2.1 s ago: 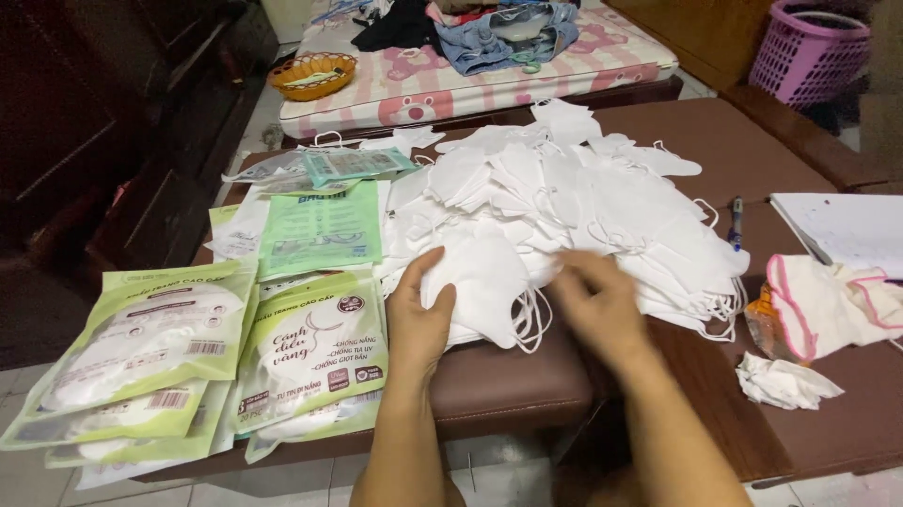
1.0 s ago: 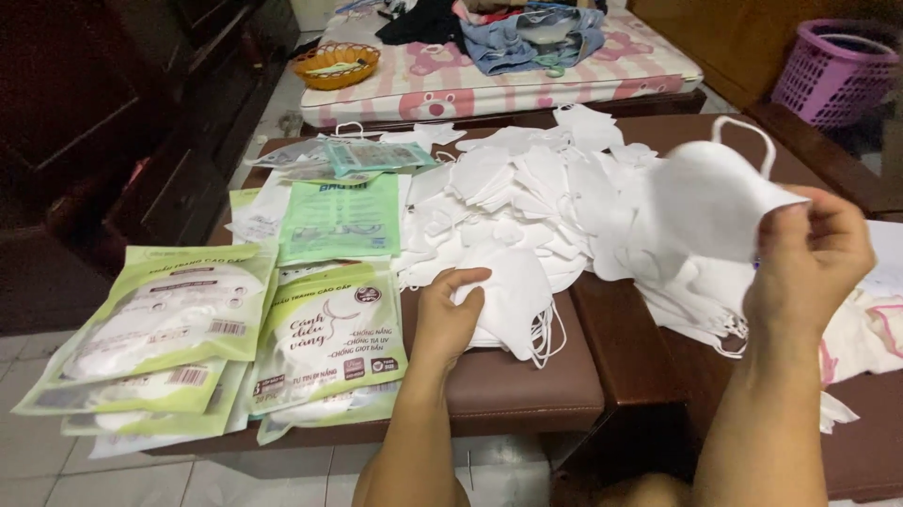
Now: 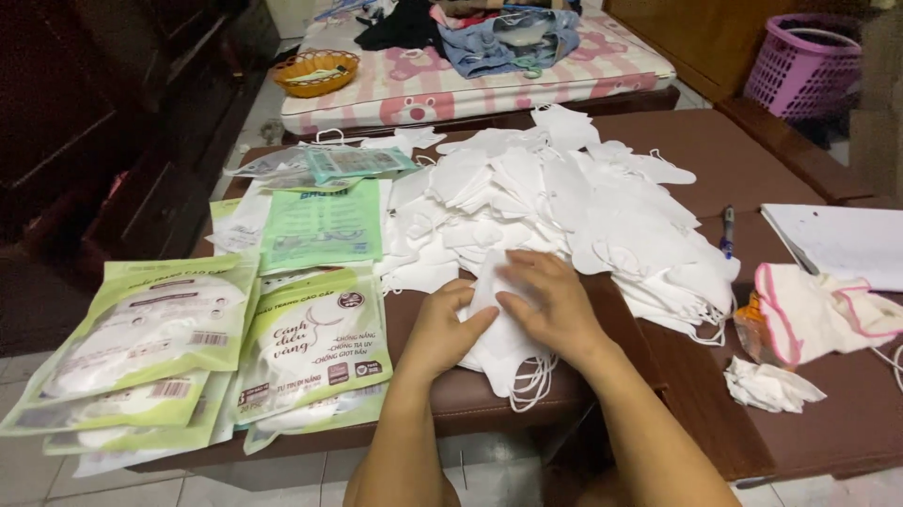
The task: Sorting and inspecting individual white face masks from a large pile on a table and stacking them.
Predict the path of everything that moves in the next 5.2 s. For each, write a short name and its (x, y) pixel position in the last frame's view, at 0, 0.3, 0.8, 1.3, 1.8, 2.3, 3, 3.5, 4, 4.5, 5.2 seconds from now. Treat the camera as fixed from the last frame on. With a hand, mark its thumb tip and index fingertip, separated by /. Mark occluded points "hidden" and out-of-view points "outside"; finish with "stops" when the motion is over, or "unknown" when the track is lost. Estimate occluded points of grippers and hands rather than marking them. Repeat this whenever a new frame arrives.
stack of white face masks: (505, 338) (511, 334) (503, 298) (498, 296) (483, 289) (489, 290) (478, 286) (484, 297) (481, 309) (471, 294) (482, 297)
white face mask: (504, 317) (514, 316) (504, 288) (498, 289) (483, 282) (489, 282) hidden hidden hidden hidden hidden
white face mask: hidden hidden hidden (612, 249) (573, 301) (566, 275) (479, 279) (483, 287) hidden hidden hidden
white face mask: hidden hidden hidden hidden hidden hidden (607, 238) (561, 248) (509, 257) (467, 277) (482, 288)
left hand: (494, 307)/(493, 300) (497, 310)/(496, 305) (476, 286)/(465, 263) (470, 289)/(472, 272) (455, 285)/(460, 268) (464, 286)/(469, 274) (445, 281)/(432, 246) (442, 268)/(457, 271) (431, 250)/(459, 272) (442, 273)/(447, 277) (451, 278)/(441, 279)
right hand: (502, 296)/(503, 268) (510, 288)/(519, 255) (543, 255)/(547, 251) (614, 263)/(620, 261) (582, 282)/(604, 271) (574, 262)/(586, 225) (583, 279)/(601, 246) (592, 254)/(580, 242) (529, 279)/(524, 273) (534, 259)/(536, 256) (608, 229)/(604, 222)

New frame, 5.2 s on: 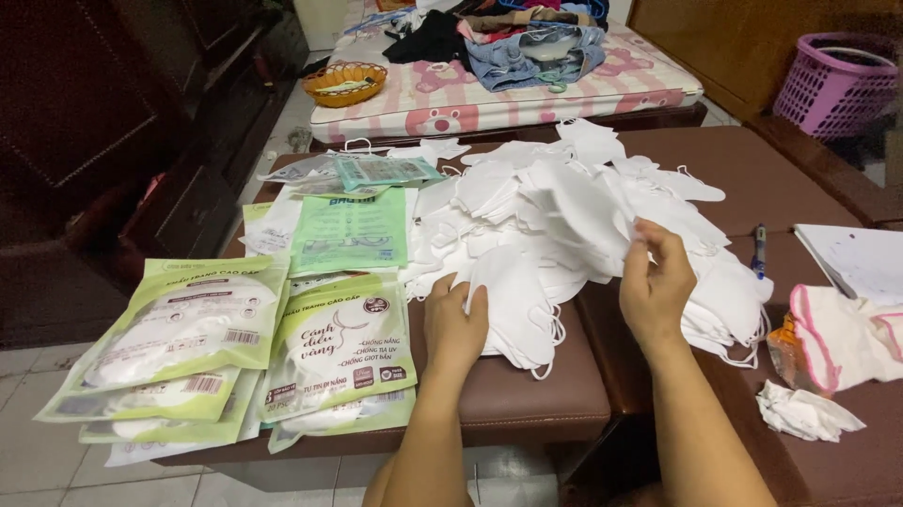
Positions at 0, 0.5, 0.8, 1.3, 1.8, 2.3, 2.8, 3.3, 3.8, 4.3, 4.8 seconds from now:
white face mask: (590, 218) (495, 305) (503, 312) (520, 304) (522, 312) (520, 317) hidden hidden hidden hidden hidden
white face mask: hidden hidden hidden hidden hidden (659, 241) (508, 293) (495, 291) (491, 284) hidden hidden
white face mask: hidden hidden hidden hidden hidden hidden hidden (661, 259) (614, 245) (518, 284) (509, 316)
left hand: (478, 289)/(467, 290) (411, 259)/(471, 272) (472, 288)/(475, 287) (492, 286)/(498, 278) (475, 280)/(482, 277) (481, 300)/(501, 288) (453, 257)/(483, 270) (459, 286)/(460, 270) (458, 283)/(460, 268) (529, 306)/(512, 276) (480, 278)/(489, 270)
right hand: (638, 247)/(634, 239) (558, 308)/(550, 308) (564, 307)/(549, 300) (530, 308)/(538, 287) (588, 278)/(588, 274) (650, 268)/(649, 264) (571, 338)/(561, 337) (620, 290)/(622, 274) (650, 257)/(647, 242) (544, 276)/(531, 268) (561, 277)/(559, 261)

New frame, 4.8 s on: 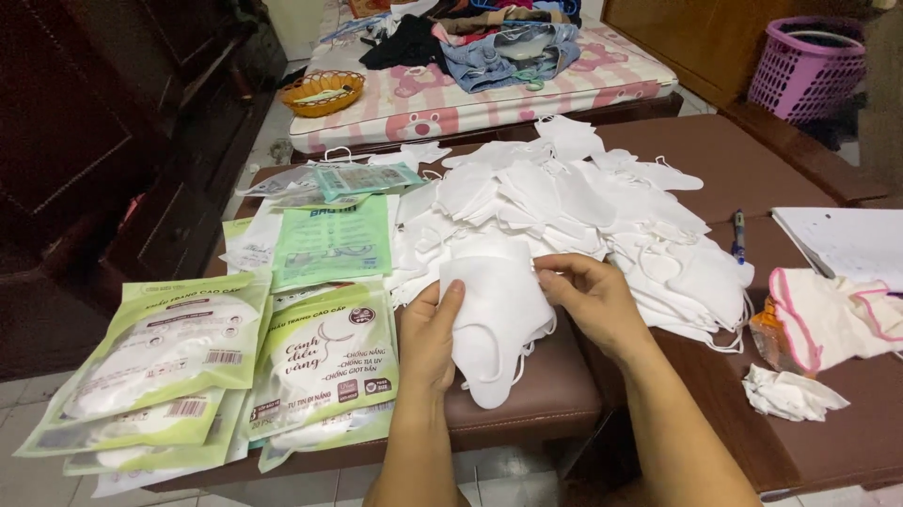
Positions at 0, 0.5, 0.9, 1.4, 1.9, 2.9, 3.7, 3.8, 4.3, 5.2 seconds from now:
stack of white face masks: (501, 317) (499, 317) (484, 303) (502, 319) (494, 319) (518, 284) (411, 270) (410, 267) (425, 270) (460, 280)
white face mask: (491, 317) (484, 317) (559, 272) (516, 317) (558, 297) (518, 288) (415, 273) (414, 270) (429, 273) hidden
white face mask: hidden hidden hidden hidden hidden hidden (486, 322) (485, 322) (549, 219) (480, 284)
left hand: (460, 281)/(468, 273) (459, 279)/(467, 277) (457, 285)/(457, 271) (488, 304)/(470, 266) (468, 294)/(468, 274) (483, 307)/(464, 255) (391, 284)/(383, 266) (393, 284)/(386, 266) (419, 272)/(426, 266) (456, 283)/(463, 289)
right hand: (539, 276)/(537, 259) (523, 301)/(532, 283) (596, 243)/(598, 239) (529, 278)/(539, 271) (581, 259)/(589, 250) (557, 245)/(569, 231) (501, 323)/(515, 286) (502, 320)/(511, 289) (572, 242)/(572, 240) (517, 282)/(517, 282)

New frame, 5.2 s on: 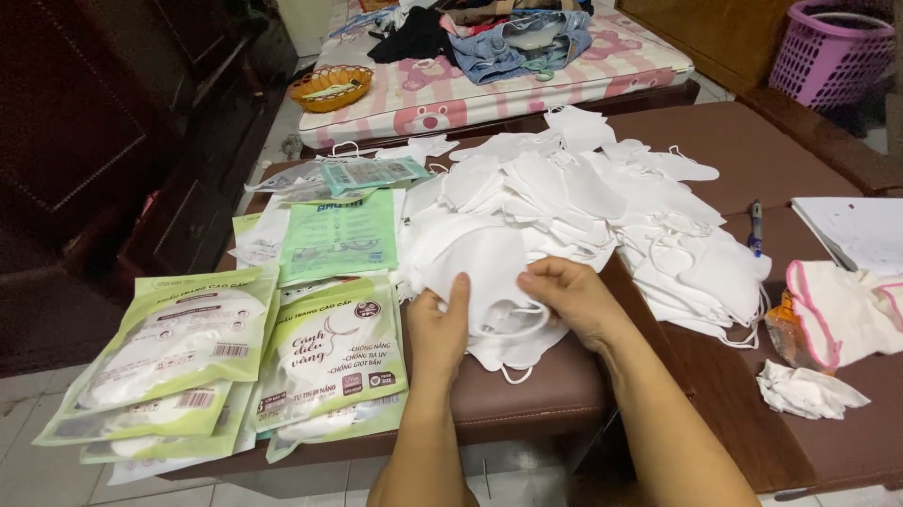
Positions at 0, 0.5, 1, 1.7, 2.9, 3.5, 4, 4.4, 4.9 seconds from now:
stack of white face masks: (466, 275) (440, 268) (440, 270) (417, 261) (457, 272) (401, 258) (407, 258) (411, 259) (442, 264)
white face mask: (487, 279) (453, 271) (451, 273) hidden hidden hidden hidden hidden hidden
white face mask: hidden (531, 315) (620, 286) (421, 261) hidden hidden hidden hidden hidden
white face mask: hidden hidden hidden hidden hidden (477, 321) (528, 334) (528, 334) (574, 252)
left hand: (462, 278)/(470, 284) (437, 279)/(436, 276) (438, 273)/(438, 271) (404, 267)/(390, 262) (462, 277)/(433, 264) (405, 264)/(370, 257) (414, 267)/(379, 260) (421, 269)/(387, 261) (449, 275)/(420, 262)
right hand: (525, 277)/(524, 277) (558, 307)/(573, 288) (605, 249)/(612, 233) (521, 292)/(525, 273) (534, 265)/(533, 264) (506, 312)/(506, 292) (552, 304)/(561, 291) (548, 306)/(549, 290) (610, 240)/(615, 238)

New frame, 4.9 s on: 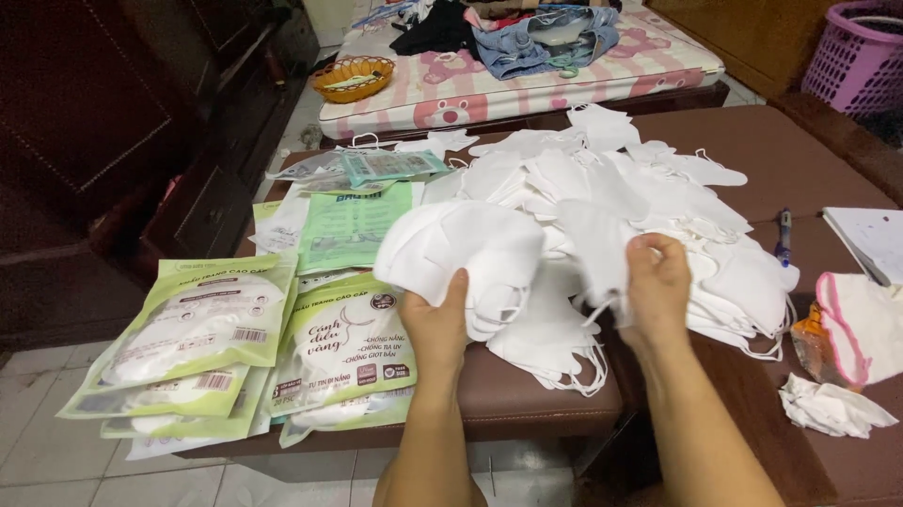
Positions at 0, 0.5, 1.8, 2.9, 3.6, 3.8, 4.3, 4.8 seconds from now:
stack of white face masks: (461, 261) (476, 268) (442, 257) (435, 257) (439, 257) (473, 263) (458, 260) (453, 263)
white face mask: (595, 253) (504, 275) (467, 264) hidden hidden hidden hidden hidden
white face mask: (543, 338) (543, 338) (566, 254) (466, 264) hidden hidden hidden hidden
white face mask: hidden hidden (537, 342) (535, 338) (563, 267) (525, 277) (496, 274) hidden
white face mask: hidden hidden hidden hidden (540, 349) (540, 349) (545, 339) (589, 295)
left hand: (469, 272)/(440, 257) (487, 272)/(453, 258) (459, 269)/(422, 257) (443, 260)/(400, 255) (454, 267)/(418, 256) (475, 265)/(443, 251) (463, 268)/(435, 259) (462, 270)/(436, 261)
right hand: (634, 243)/(639, 241) (579, 254)/(577, 253) (591, 252)/(598, 239) (546, 318)/(554, 288) (602, 256)/(608, 251) (574, 263)/(579, 258) (547, 306)/(561, 282) (602, 271)/(604, 264)

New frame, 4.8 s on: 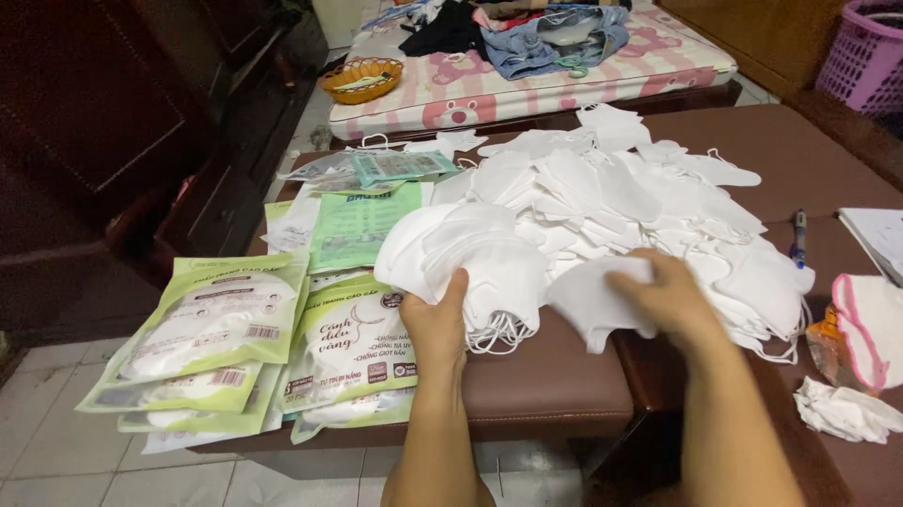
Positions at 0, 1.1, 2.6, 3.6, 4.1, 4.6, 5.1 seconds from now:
stack of white face masks: (463, 265) (427, 255) (472, 267) (471, 265) (490, 278) (494, 274) (507, 267)
white face mask: (600, 299) (454, 265) hidden hidden hidden hidden hidden
white face mask: hidden hidden (574, 337) (500, 270) hidden hidden hidden
white face mask: hidden hidden (531, 355) (531, 355) (565, 321) (568, 251) (521, 257)
left hand: (471, 272)/(445, 263) (425, 256)/(396, 252) (479, 268)/(451, 260) (486, 270)/(462, 267) (487, 272)/(466, 266) (507, 282)/(467, 261) (499, 265)/(493, 252)
right hand: (613, 274)/(615, 267) (509, 312)/(515, 281) (575, 294)/(586, 273) (560, 286)/(557, 286) (569, 297)/(578, 274) (584, 263)/(584, 244) (536, 274)/(570, 263)

